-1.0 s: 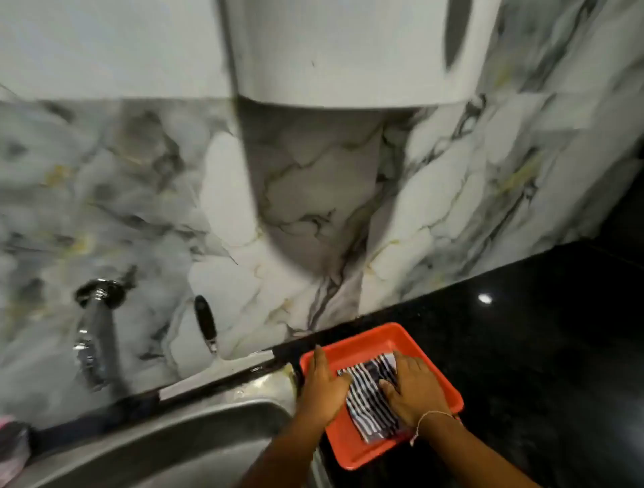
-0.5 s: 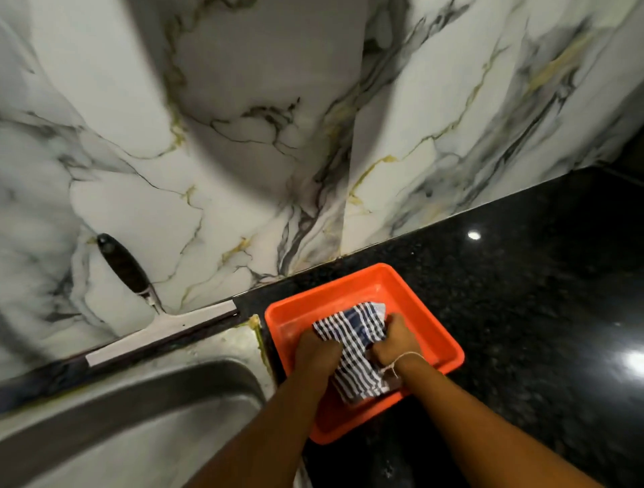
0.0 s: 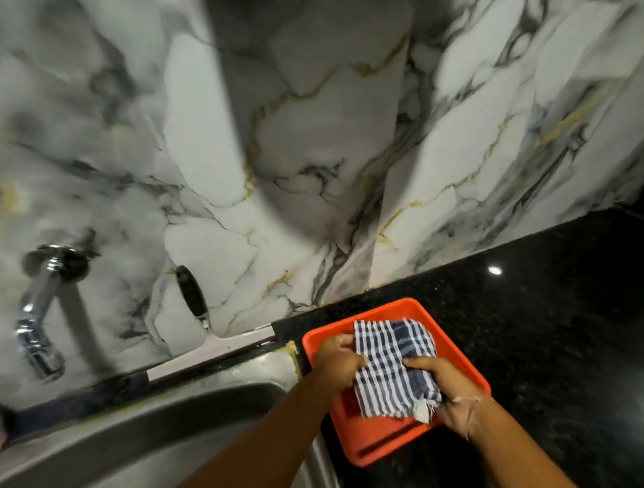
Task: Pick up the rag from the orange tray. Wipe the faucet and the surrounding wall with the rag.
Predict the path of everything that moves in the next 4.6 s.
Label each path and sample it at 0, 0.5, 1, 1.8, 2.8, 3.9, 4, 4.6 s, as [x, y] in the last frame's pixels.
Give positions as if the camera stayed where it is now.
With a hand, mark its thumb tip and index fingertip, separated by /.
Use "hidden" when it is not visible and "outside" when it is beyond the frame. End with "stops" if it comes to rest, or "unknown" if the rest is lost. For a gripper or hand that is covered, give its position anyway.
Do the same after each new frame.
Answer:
blue and white checkered rag: [394, 368] [203, 269] [46, 244] [5, 254] [33, 275] outside outside [9, 370]
left hand: [360, 366]/[363, 345] [12, 201]/[27, 142] outside outside outside outside outside outside
right hand: [400, 369]/[389, 363] [190, 278]/[190, 270] [38, 260]/[21, 269] [8, 290]/outside outside/[10, 323] outside outside [4, 326]/outside

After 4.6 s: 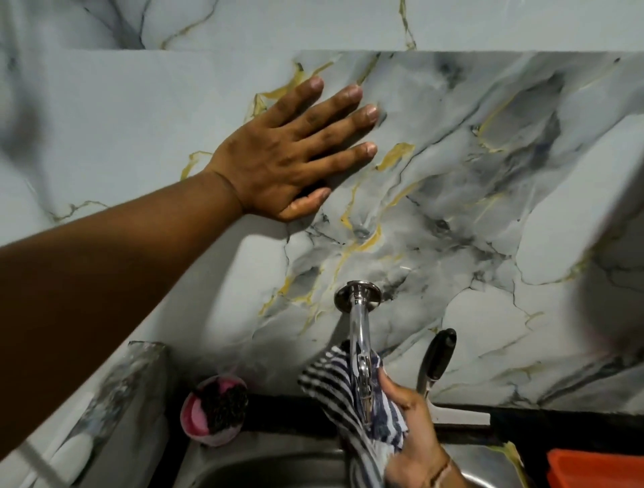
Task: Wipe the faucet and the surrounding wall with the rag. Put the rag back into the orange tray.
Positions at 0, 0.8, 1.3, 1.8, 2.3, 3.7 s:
blue and white checkered rag: [354, 408] [349, 383] [347, 350] [356, 353] [339, 382] outside
left hand: [334, 174]/[375, 123] [332, 172]/[374, 120] [332, 171]/[374, 121] [332, 170]/[376, 121] [333, 172]/[375, 122] outside
right hand: [361, 365]/[331, 362] [367, 333]/[333, 340] [371, 317]/[338, 318] [334, 417]/[315, 363] [335, 442]/[302, 387] outside

